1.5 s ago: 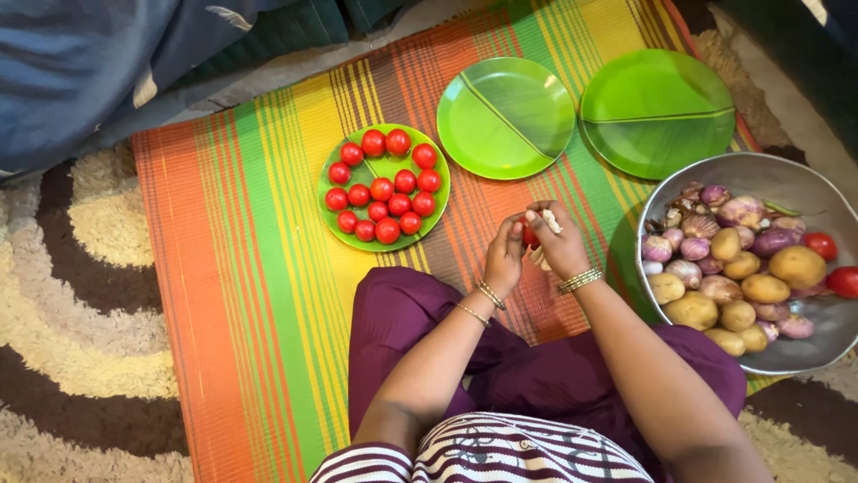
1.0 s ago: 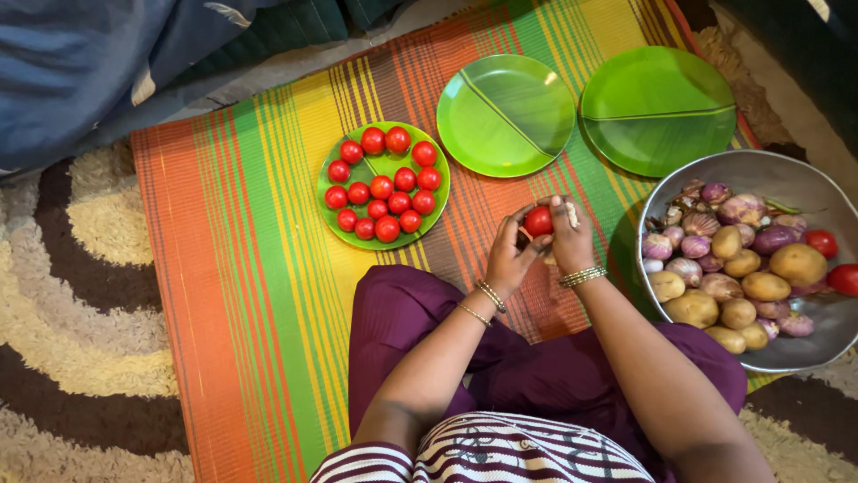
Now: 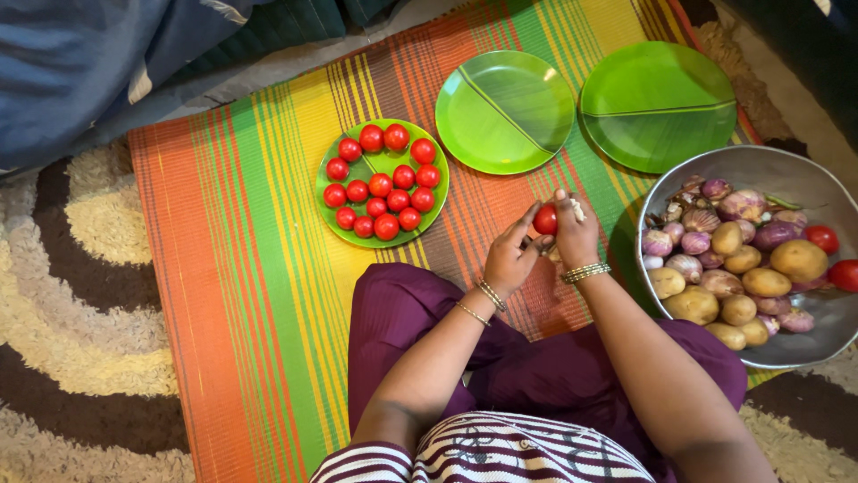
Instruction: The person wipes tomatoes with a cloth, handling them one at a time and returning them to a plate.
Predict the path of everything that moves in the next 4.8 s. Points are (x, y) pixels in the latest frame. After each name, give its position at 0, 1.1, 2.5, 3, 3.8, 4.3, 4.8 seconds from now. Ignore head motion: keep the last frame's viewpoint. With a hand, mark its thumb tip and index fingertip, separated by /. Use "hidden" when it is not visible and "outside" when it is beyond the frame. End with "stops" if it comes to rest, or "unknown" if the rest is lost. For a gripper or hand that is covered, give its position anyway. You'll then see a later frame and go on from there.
red tomato: (546, 219) (526, 218) (536, 237) (526, 242) (542, 225) (546, 226) (538, 225)
small off-white cloth: (570, 221) (539, 224) (553, 251) (540, 255) stops
left hand: (551, 242)/(537, 201) (528, 225)/(526, 200) (544, 239)/(523, 197) (504, 217)/(516, 195) (548, 236)/(539, 204) (543, 236)/(538, 202) (534, 226)/(530, 206)
right hand: (560, 193)/(555, 200) (521, 225)/(526, 205) (548, 203)/(542, 223) (525, 220)/(515, 225) (567, 193)/(549, 207) (569, 190)/(554, 211) (562, 198)/(545, 220)

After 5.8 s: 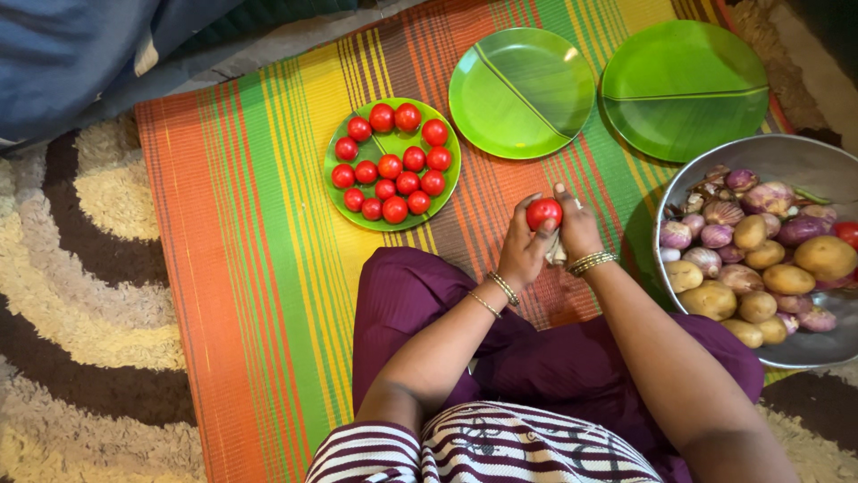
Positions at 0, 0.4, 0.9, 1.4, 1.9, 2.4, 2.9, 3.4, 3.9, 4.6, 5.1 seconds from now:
red tomato: (543, 215) (539, 212) (517, 204) (526, 219) (532, 219) (528, 225) (537, 236) (533, 226) (528, 215) (562, 218) (546, 220)
small off-white cloth: (555, 247) (546, 239) (535, 244) (534, 244) (549, 228) (563, 207) (556, 218) (517, 201) (524, 203) (570, 187) (556, 245)
left hand: (552, 223)/(538, 196) (530, 208)/(534, 182) (525, 203)/(515, 188) (510, 203)/(531, 203) (512, 198)/(536, 207) (524, 201)/(530, 205) (535, 213)/(541, 201) (502, 200)/(516, 187) (498, 192)/(524, 180) (571, 240)/(566, 197) (555, 232)/(547, 198)
right hand: (563, 184)/(556, 209) (541, 198)/(534, 206) (529, 205)/(521, 184) (535, 198)/(530, 184) (566, 180)/(542, 187) (564, 195)/(574, 172) (557, 185)/(554, 187) (507, 231)/(499, 219) (519, 226)/(525, 181) (571, 181)/(563, 190) (562, 197)/(555, 206)

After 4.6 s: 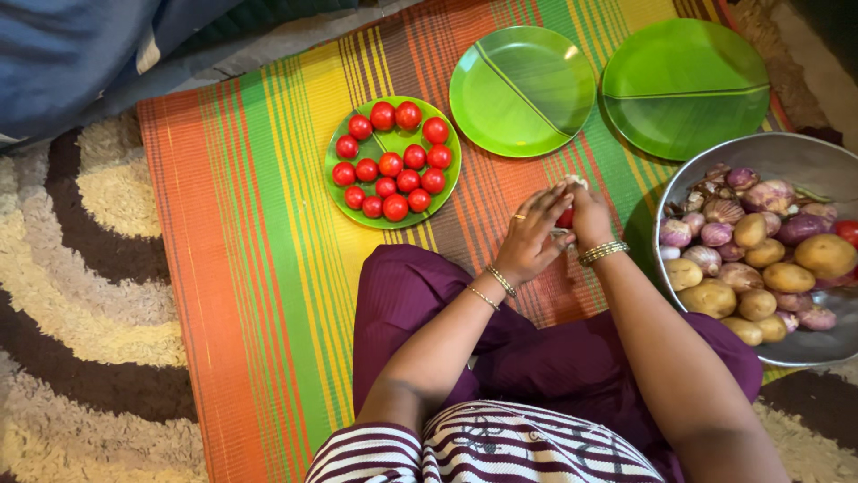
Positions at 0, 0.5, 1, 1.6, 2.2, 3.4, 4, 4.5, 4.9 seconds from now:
red tomato: (564, 216) (549, 218) (545, 223) (548, 220) (534, 212) (524, 211) (536, 208) (518, 207) (499, 204)
small off-white cloth: (572, 185) (559, 243) (560, 247) (569, 197) (549, 207) (538, 207) (542, 232) (544, 225) (553, 209)
left hand: (573, 237)/(568, 194) (558, 229)/(550, 195) (558, 239)/(542, 195) (560, 239)/(544, 208) (543, 222)/(529, 205) (504, 203)/(526, 213) (540, 233)/(525, 199) (520, 208)/(521, 202) (490, 201)/(505, 203)
right hand: (574, 179)/(566, 188) (565, 195)/(557, 205) (557, 191)/(553, 206) (562, 189)/(571, 201) (548, 212)/(553, 199) (516, 230)/(526, 188) (551, 196)/(537, 202) (554, 192)/(540, 203) (548, 200)/(547, 188)

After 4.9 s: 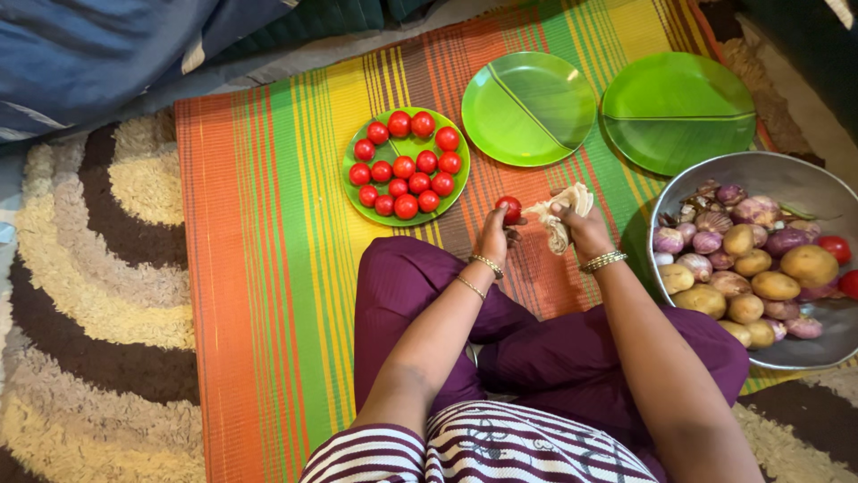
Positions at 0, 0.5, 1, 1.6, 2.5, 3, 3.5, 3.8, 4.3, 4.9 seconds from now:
red tomato: (508, 209) (519, 209) (531, 210) (530, 215) (477, 182) (382, 155) (381, 147) (386, 150) (385, 158) hidden
small off-white cloth: (560, 213) (558, 213) (561, 215) (558, 218) (551, 234) (543, 239) (544, 251) stops
left hand: (500, 206)/(513, 210) (508, 203)/(520, 207) (530, 209)/(533, 214) (518, 208)/(527, 213) (482, 175)/(479, 174) (396, 157)/(369, 146) (394, 144)/(364, 140) (398, 151)/(372, 136) (395, 155)/(372, 151) (415, 144)/(388, 130)
right hand: (556, 204)/(555, 194) (548, 211)/(553, 196) (544, 217)/(552, 205) (546, 209)/(550, 204) (543, 221)/(553, 219) (537, 228)/(542, 232) (533, 237)/(535, 236) (534, 239)/(538, 241) stops

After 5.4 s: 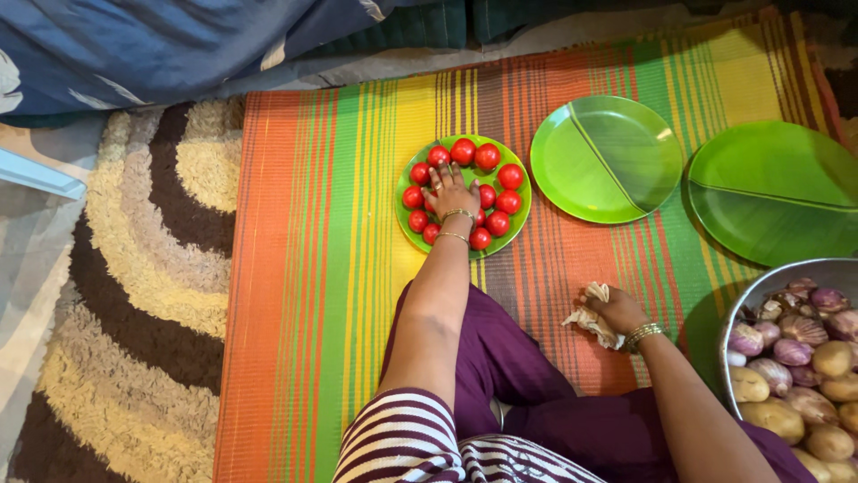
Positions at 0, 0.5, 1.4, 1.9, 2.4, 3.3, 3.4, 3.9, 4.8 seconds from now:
red tomato: outside outside outside outside outside (543, 242) (542, 244) (544, 241) (553, 246)
small off-white cloth: (591, 315) (613, 281) outside outside outside (743, 258) (717, 267) (715, 292) (671, 282)
steel bowl of vegetables: (812, 374) (812, 374) (812, 374) (812, 374) (812, 374) outside outside outside (830, 362)
left hand: (475, 181)/(452, 162) (485, 183)/(463, 161) (506, 197)/(490, 177) (503, 196)/(489, 178) (520, 187)/(524, 179) (546, 215)/(551, 227) (546, 218)/(552, 228) (544, 224)/(549, 220) (553, 221)/(559, 224)
right hand: (586, 299)/(587, 295) (608, 268)/(613, 265) outside outside outside (717, 258)/(750, 256) (697, 276)/(720, 271) (718, 271)/(736, 280) (678, 248)/(684, 240)

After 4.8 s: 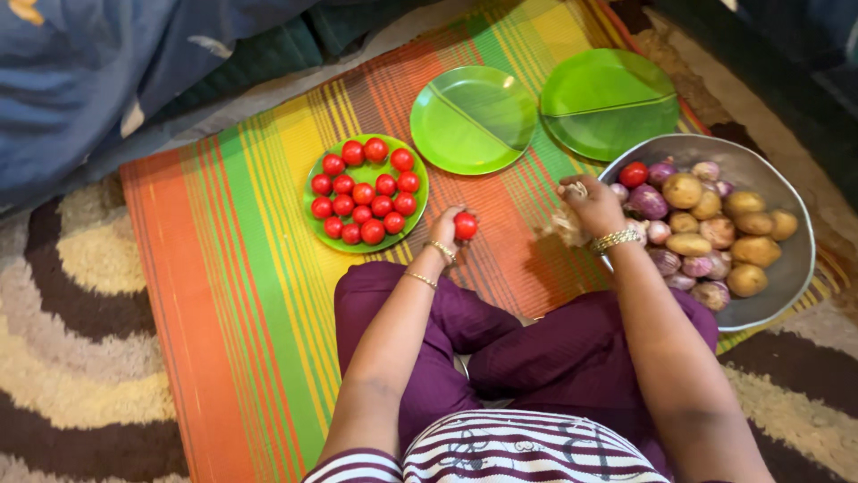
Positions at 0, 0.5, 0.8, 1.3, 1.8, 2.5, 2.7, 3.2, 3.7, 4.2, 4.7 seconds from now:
red tomato: (464, 225) (481, 229) (492, 231) (512, 236) (511, 236) (504, 238) (497, 236) (499, 233) (504, 230) (493, 220) (502, 228)
small off-white cloth: (564, 219) (483, 207) (491, 205) (504, 252) (514, 262) (514, 262) (510, 261) (507, 262) (515, 260) (510, 252) (506, 263)
left hand: (457, 205)/(463, 206) (449, 194)/(487, 203) (457, 200)/(490, 221) (502, 232)/(499, 235) (510, 251)/(508, 223) (510, 256)/(504, 224) (509, 254)/(496, 221) (507, 249)/(497, 214) (508, 249)/(505, 214) (504, 237)/(491, 207) (501, 251)/(499, 216)
right hand: (558, 189)/(561, 181) (478, 252)/(459, 226) (487, 238)/(473, 215) (514, 213)/(506, 214) (519, 212)/(512, 220) (514, 214)/(511, 224) (497, 219)/(499, 226) (505, 210)/(497, 224) (512, 221)/(513, 210) (511, 212)/(506, 226) (493, 220)/(494, 225)

